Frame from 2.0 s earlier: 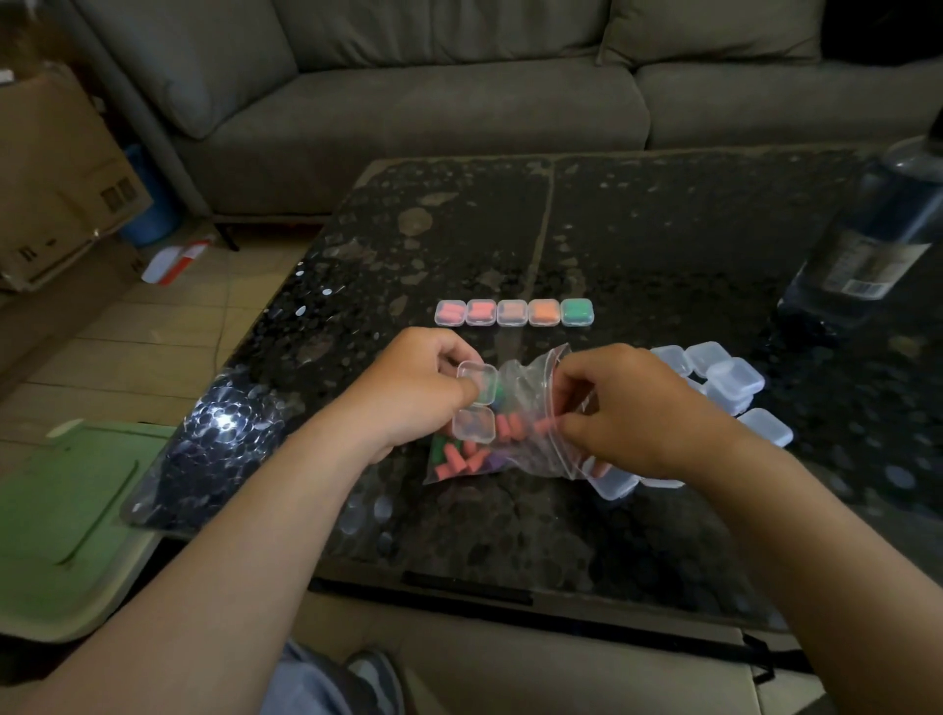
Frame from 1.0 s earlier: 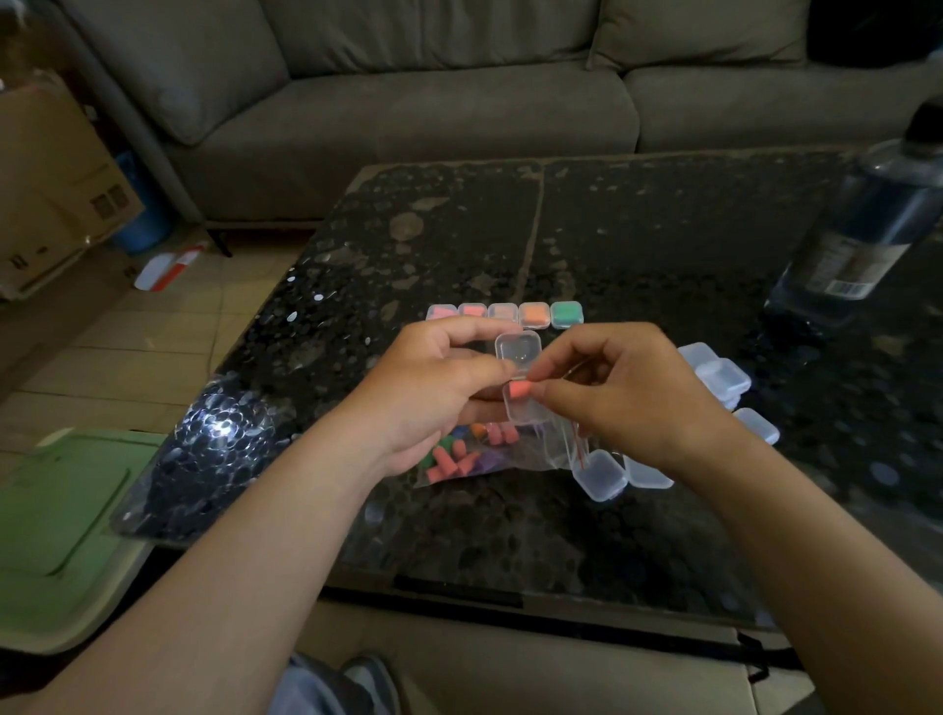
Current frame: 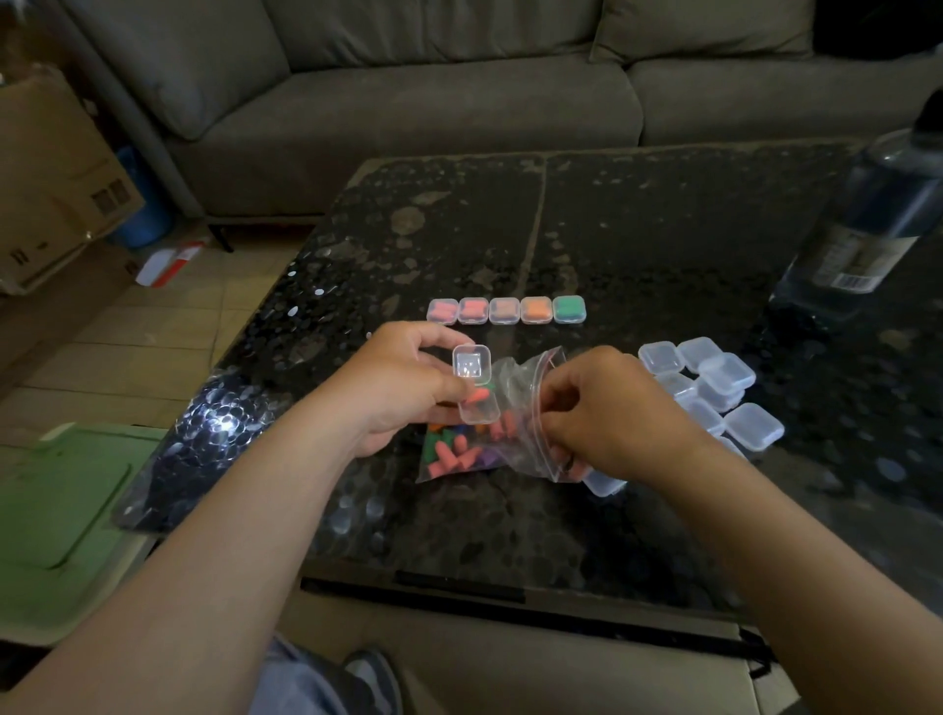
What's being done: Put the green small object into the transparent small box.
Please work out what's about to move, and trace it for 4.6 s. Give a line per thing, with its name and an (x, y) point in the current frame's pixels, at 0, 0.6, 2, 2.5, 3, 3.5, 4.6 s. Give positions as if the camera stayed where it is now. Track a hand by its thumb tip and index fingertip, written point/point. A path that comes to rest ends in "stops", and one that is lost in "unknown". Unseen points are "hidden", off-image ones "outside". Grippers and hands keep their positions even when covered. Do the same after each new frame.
small clear hinged box: (474, 385) (479, 392) (488, 348) (510, 348) (507, 344) (514, 341) (533, 356)
pink foam earplug: (477, 395) (481, 402) (491, 359) (515, 356) (512, 353) (516, 353) hidden
pink foam earplug: hidden hidden (561, 356) (528, 360) (519, 365) (525, 357) hidden
left hand: (481, 405)/(480, 362) (480, 408)/(484, 370) (487, 360)/(490, 324) (508, 360)/(507, 325) (506, 352)/(509, 321) (505, 348)/(522, 331) (515, 352)/(533, 348)
right hand: (539, 416)/(530, 424) (511, 419)/(499, 409) (579, 359)/(551, 356) (540, 356)/(536, 360) (544, 360)/(529, 349) (531, 362)/(528, 310) (529, 356)/(537, 350)

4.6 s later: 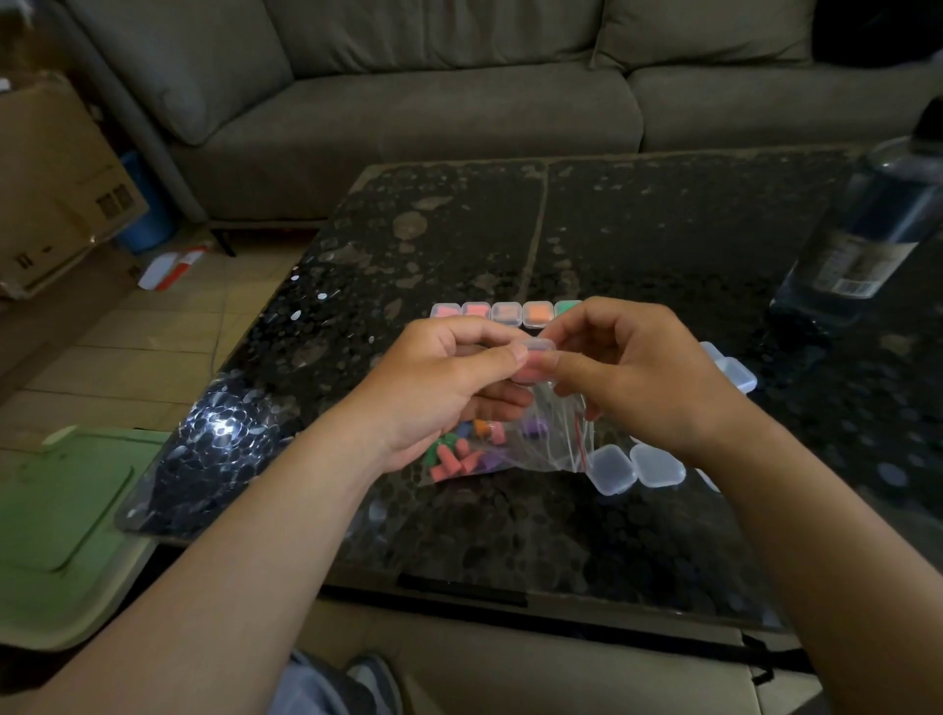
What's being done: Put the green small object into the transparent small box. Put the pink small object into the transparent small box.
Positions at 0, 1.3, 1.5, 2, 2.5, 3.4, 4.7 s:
small clear hinged box: (536, 360) (618, 306) (612, 309) (608, 310) stops
small clear hinged box: (738, 374) hidden hidden hidden hidden hidden (617, 366)
left hand: (518, 356)/(536, 352) (571, 332)/(575, 330) (578, 337)/(585, 341) (573, 343)/(580, 346) (572, 346)/(577, 354) (574, 353)/(582, 359) (530, 350)/(539, 351)
right hand: (532, 360)/(540, 354) (622, 311)/(623, 298) (616, 313)/(616, 303) (613, 321)/(611, 304) (613, 322)/(611, 302) (611, 320)/(608, 299) (601, 377)/(597, 341)

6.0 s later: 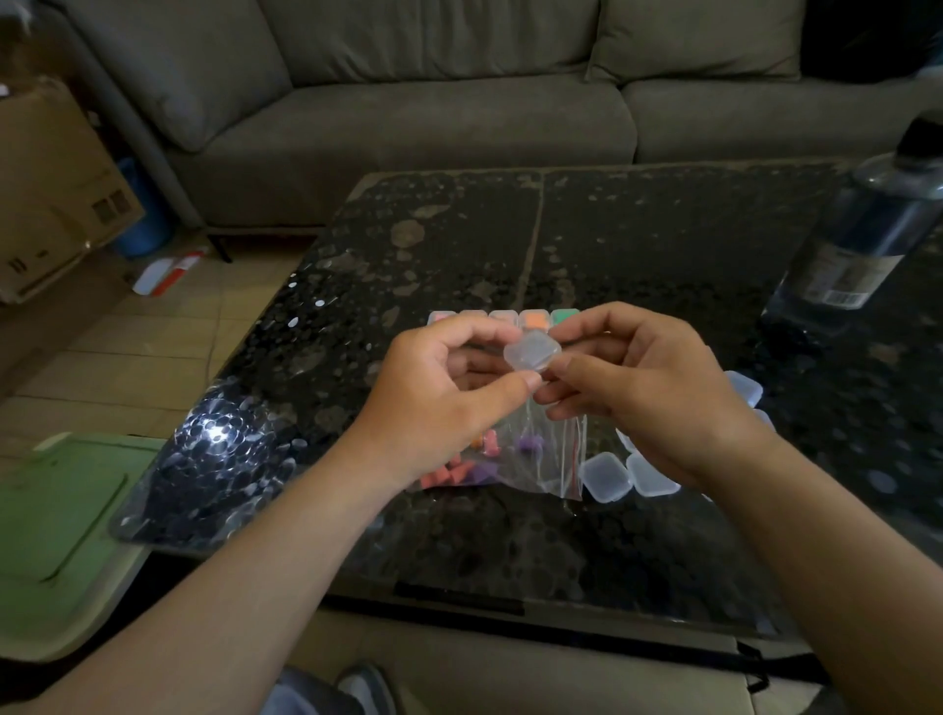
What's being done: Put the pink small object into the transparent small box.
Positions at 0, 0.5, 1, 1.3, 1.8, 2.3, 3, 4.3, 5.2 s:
small clear hinged box: (532, 351) (538, 372) (512, 367) (507, 371) (447, 387) (452, 410) (455, 410) (454, 415) (500, 387)
clear zip bag of colorful earplugs: (516, 450) (516, 450) (516, 450) (516, 450) (497, 438) (486, 446) (478, 448) (500, 434) (487, 458)
pink foam earplug: hidden hidden hidden hidden hidden hidden hidden (548, 406) (497, 401)
left hand: (525, 383)/(526, 343) (529, 373)/(535, 344) (488, 337)/(507, 330) (500, 370)/(503, 342) (453, 393)/(452, 365) (457, 412)/(457, 390) (459, 411)/(460, 390) (455, 416)/(459, 386) (489, 393)/(502, 352)
right hand: (553, 368)/(544, 344) (546, 400)/(533, 356) (531, 421)/(519, 371) (529, 416)/(520, 375) (549, 430)/(555, 434) (514, 435)/(512, 441) (490, 450)/(496, 442) (546, 406)/(557, 410) (499, 415)/(496, 401)

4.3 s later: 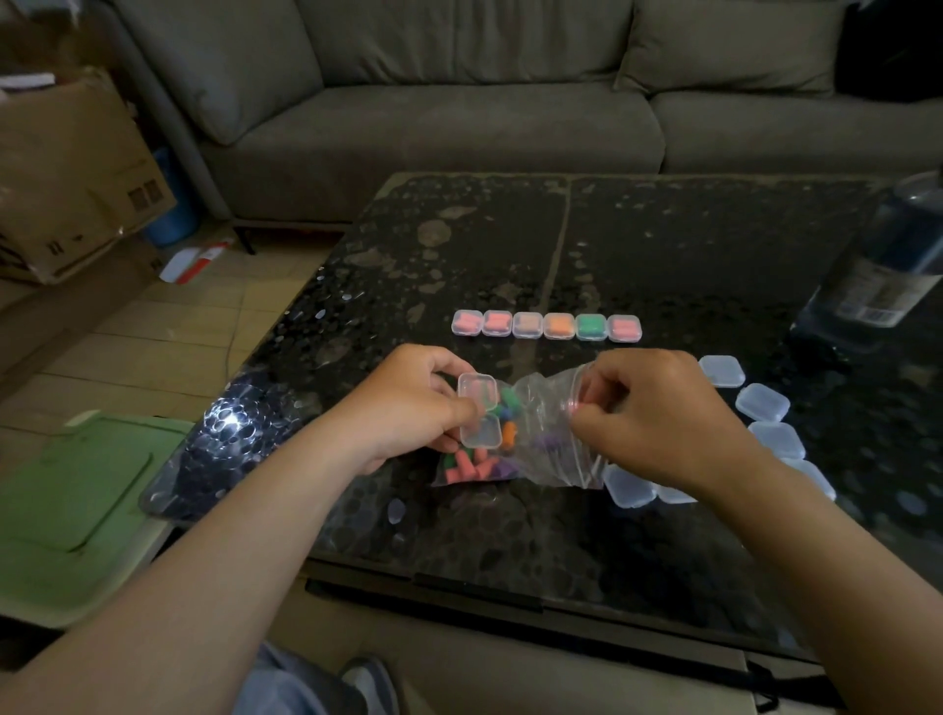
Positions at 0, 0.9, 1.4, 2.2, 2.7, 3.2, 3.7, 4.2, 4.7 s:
small clear hinged box: (479, 411) (528, 386) (528, 386) (488, 390) (464, 407) (461, 407) (464, 407) (462, 392) (479, 395)
clear zip bag of colorful earplugs: (525, 432) (513, 455) (513, 455) (513, 455) (515, 437) (511, 444) (512, 451) (511, 442) (518, 449)
pink foam earplug: (575, 407) (525, 399) (529, 401) (491, 403) (468, 419) (466, 417) (467, 417) (465, 405) (481, 411)
left hand: (480, 413)/(485, 383) (517, 391)/(531, 352) (527, 402)/(531, 354) (499, 409)/(495, 355) (472, 427)/(470, 391) (468, 421)/(469, 391) (467, 418)/(470, 394) (466, 409)/(465, 382) (484, 412)/(481, 386)
right hand: (573, 407)/(583, 411) (527, 412)/(525, 399) (521, 417)/(526, 396) (600, 382)/(591, 378) (537, 427)/(542, 454) (525, 460)/(513, 444) (514, 441)/(521, 475) (530, 429)/(535, 435) (540, 420)/(539, 438)

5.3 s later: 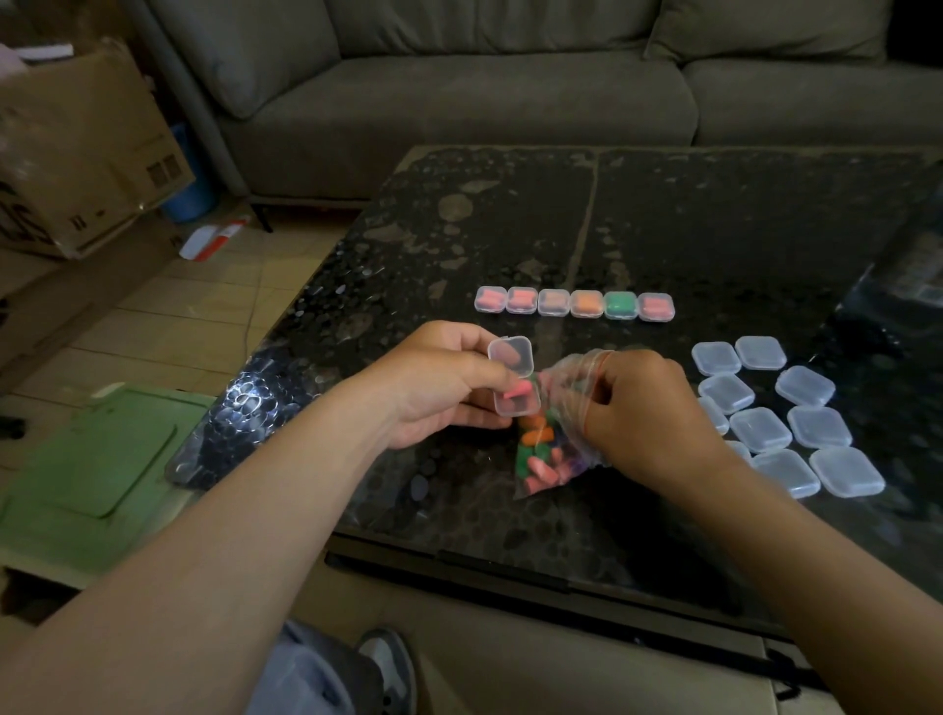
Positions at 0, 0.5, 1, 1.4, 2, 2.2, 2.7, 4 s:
small clear hinged box: (514, 376) (509, 375) (479, 353) (468, 331) (533, 339) (532, 341) (549, 346) (554, 341)
clear zip bag of colorful earplugs: (557, 425) (556, 418) (546, 399) (545, 392) (549, 418) stops
pink foam earplug: (517, 389) (513, 388) (485, 366) (475, 342) (540, 348) (541, 350) (556, 355) (559, 355)
pink foam earplug: hidden hidden hidden hidden (631, 343) (645, 330) (568, 373) (557, 368)
left hand: (525, 393)/(521, 363) (520, 390)/(519, 361) (485, 366)/(486, 342) (478, 339)/(471, 316) (546, 354)/(540, 320) (545, 358)/(540, 327) (559, 362)/(555, 332) (559, 354)/(566, 325)
right hand: (552, 391)/(563, 392) (551, 398)/(568, 399) (554, 384)/(566, 382) (566, 391)/(578, 388) (630, 345)/(624, 333) (645, 328)/(646, 318) (571, 378)/(560, 357) (575, 384)/(576, 317)

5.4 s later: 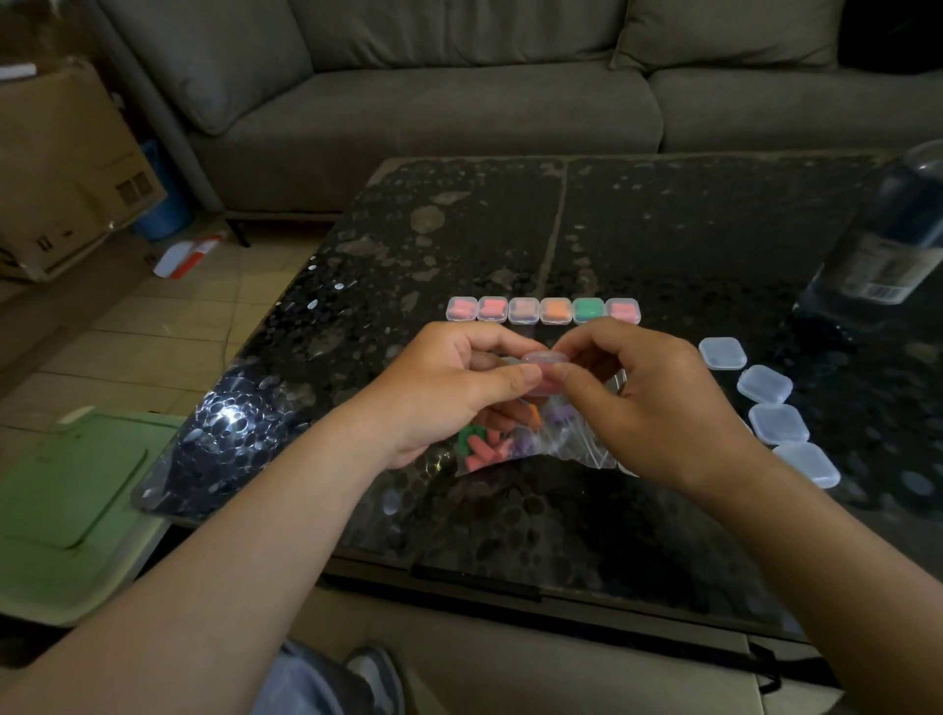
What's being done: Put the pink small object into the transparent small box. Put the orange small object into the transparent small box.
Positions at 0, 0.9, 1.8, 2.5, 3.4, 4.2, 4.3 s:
small clear hinged box: (544, 369) (483, 326) (454, 327) stops
clear zip bag of colorful earplugs: (530, 432) (530, 432) (530, 432) (530, 432) (581, 399) (568, 413) (568, 421)
left hand: (532, 376)/(548, 365) (492, 335)/(494, 312) (459, 338)/(451, 320) (457, 339)/(454, 314) (585, 374)/(596, 361) (599, 408)/(615, 393) (594, 408)/(610, 392)
right hand: (552, 367)/(547, 361) (568, 361)/(563, 344) (475, 376)/(458, 347) (474, 377)/(458, 353) (659, 374)/(633, 371) (662, 431)/(655, 397) (661, 427)/(663, 400)

